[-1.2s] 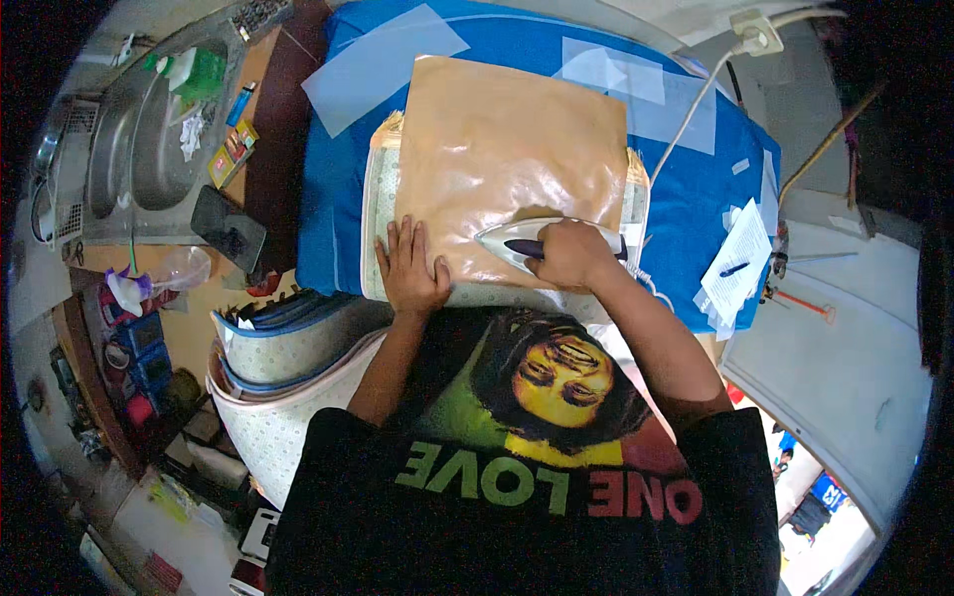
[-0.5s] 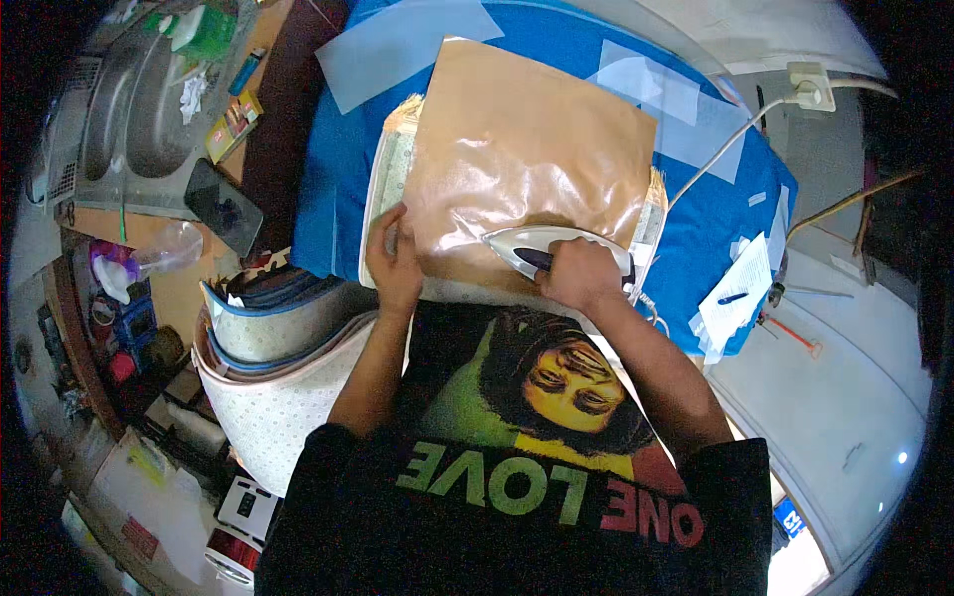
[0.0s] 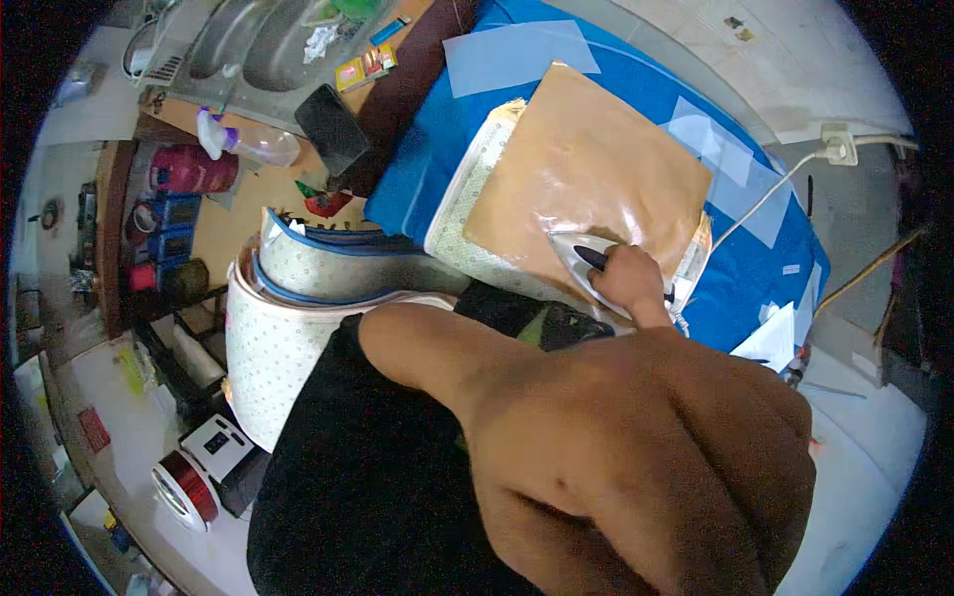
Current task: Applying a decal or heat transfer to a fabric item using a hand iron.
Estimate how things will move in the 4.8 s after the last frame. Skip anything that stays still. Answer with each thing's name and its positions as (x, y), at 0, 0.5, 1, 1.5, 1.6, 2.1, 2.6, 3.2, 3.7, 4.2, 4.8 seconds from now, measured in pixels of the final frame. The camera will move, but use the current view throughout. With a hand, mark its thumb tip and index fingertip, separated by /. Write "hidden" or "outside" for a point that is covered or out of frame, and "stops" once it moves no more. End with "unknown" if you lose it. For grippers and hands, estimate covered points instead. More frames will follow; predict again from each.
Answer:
white clothes iron: (602, 270) (622, 262) (623, 244) (607, 263) (606, 266) (618, 253) (616, 259) (616, 268) (609, 275) (578, 229) (612, 276)
left hand: (698, 505)/(728, 498) (621, 267)/(637, 266) (500, 226)/(494, 191) (495, 224)/(496, 192) (492, 227)/(495, 193) (460, 295)/(456, 289) (464, 283)/(474, 301) (470, 281)/(458, 286) (507, 222)/(502, 183) (489, 216)/(485, 180) (475, 217)/(472, 184)
right hand: (597, 275)/(612, 269) (614, 246)/(622, 232) (614, 240)/(627, 234) (601, 272)/(614, 265) (597, 276)/(610, 269) (609, 252)/(619, 246) (604, 260)/(619, 258) (606, 267)/(607, 236) (601, 281)/(614, 275) (565, 234)/(573, 223) (605, 283)/(614, 275)

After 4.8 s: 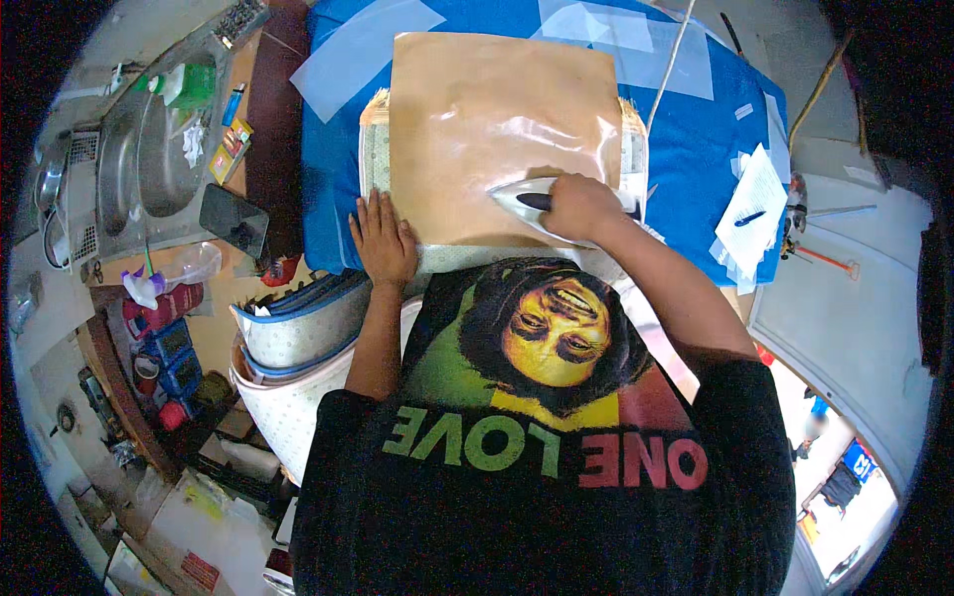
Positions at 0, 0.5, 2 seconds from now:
white clothes iron: (558, 207) (573, 170) (721, 149)
left hand: (403, 222)/(383, 193) (402, 222)/(386, 198) (552, 231)/(556, 190)
right hand: (550, 219)/(558, 205) (563, 162)/(576, 154) (681, 186)/(717, 192)

